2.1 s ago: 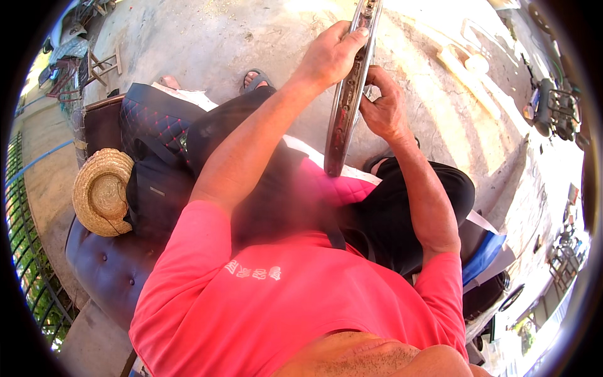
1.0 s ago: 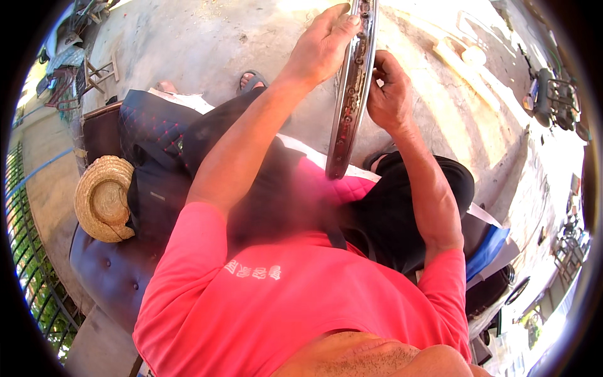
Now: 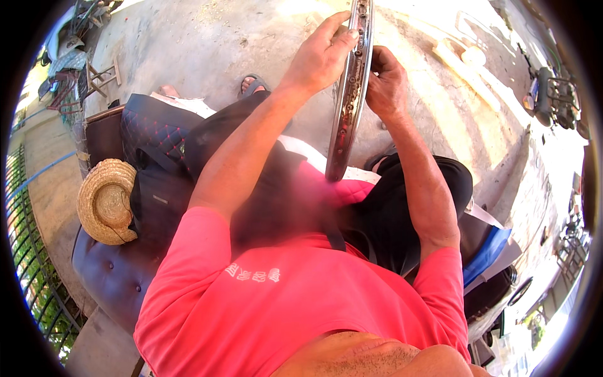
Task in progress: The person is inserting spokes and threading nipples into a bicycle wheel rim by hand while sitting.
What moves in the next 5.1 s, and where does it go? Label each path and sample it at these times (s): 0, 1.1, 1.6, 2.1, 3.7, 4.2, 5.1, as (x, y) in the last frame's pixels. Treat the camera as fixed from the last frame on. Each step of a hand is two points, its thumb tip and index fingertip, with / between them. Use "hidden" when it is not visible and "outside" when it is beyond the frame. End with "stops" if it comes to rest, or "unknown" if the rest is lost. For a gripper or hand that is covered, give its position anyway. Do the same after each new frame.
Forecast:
right hand: (354, 61)/(355, 53) (356, 65)/(358, 56) (359, 62)/(358, 52) (359, 61)/(358, 53) (358, 83)/(353, 69) (352, 79)/(349, 68) (352, 78)/(349, 68)

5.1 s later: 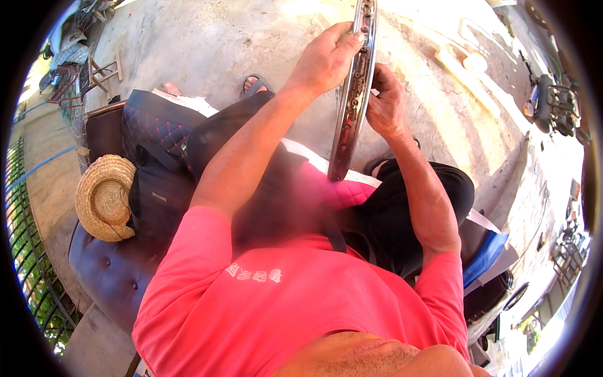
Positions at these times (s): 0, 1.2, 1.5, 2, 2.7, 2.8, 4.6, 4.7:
chrome spoked bicycle wheel rim: (354, 89) (352, 88) (354, 88) (354, 88) (368, 92) stops
left hand: (360, 38)/(359, 29) (358, 35)/(356, 27) (359, 37)/(358, 29) (359, 37)/(358, 31) (375, 58)/(375, 55) (374, 61)/(376, 59) (374, 64)/(371, 52) (374, 64)/(371, 53)
right hand: (356, 81)/(354, 71) (355, 82)/(351, 71) (355, 79)/(353, 70) (353, 80)/(353, 70) (384, 43)/(384, 41) (385, 42)/(385, 41) (379, 59)/(382, 52) (380, 59)/(382, 52)

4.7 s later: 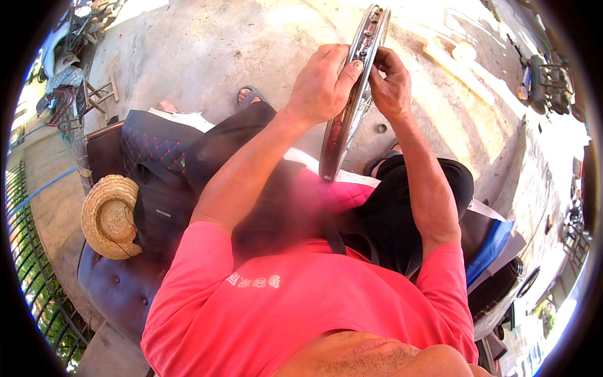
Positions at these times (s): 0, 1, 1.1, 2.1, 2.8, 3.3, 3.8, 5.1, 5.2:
left hand: (358, 66)/(355, 54) (358, 65)/(357, 52) (357, 65)/(357, 52) (356, 62)/(357, 53) (357, 64)/(357, 53) (353, 60)/(353, 50) (351, 54)/(348, 44) stops
right hand: (365, 60)/(367, 53) (363, 61)/(363, 55) (363, 61)/(364, 55) (364, 61)/(363, 56) (366, 60)/(364, 55) (367, 66)/(368, 56) (350, 75)/(350, 63) stops

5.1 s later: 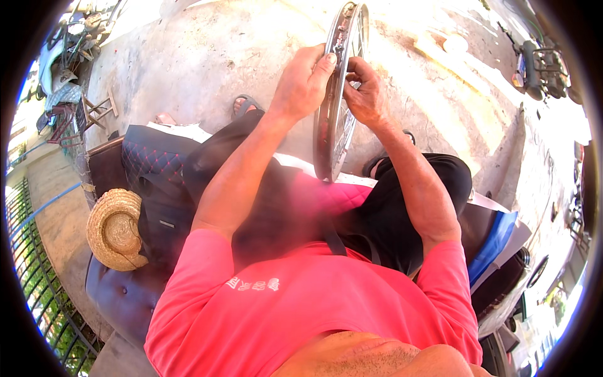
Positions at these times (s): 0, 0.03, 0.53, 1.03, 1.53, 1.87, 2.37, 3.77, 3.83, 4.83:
left hand: (330, 56)/(330, 48) (331, 57)/(331, 48) (332, 57)/(330, 48) (334, 57)/(331, 48) (329, 55)/(329, 48) (326, 52)/(327, 46) (328, 53)/(326, 46) (333, 56)/(331, 46) (337, 59)/(333, 47) (347, 74)/(347, 57)
right hand: (335, 78)/(333, 65) (335, 78)/(334, 65) (338, 78)/(334, 66) (338, 79)/(335, 65) (339, 86)/(336, 76) (336, 99)/(333, 89) (334, 100)/(331, 90) (340, 96)/(332, 88) (344, 91)/(336, 82) (351, 59)/(351, 53)

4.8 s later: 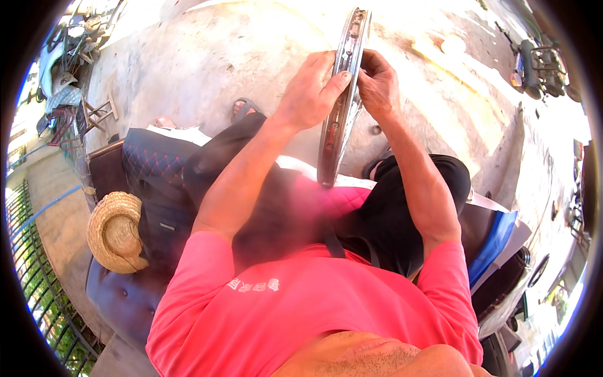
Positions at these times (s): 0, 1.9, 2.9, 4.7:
left hand: (345, 76)/(345, 60) (347, 78)/(341, 46) (346, 77)/(342, 46) (344, 72)/(336, 42)
right hand: (349, 62)/(350, 56) (350, 61)/(348, 59) (350, 61)/(348, 57) (349, 80)/(345, 71)

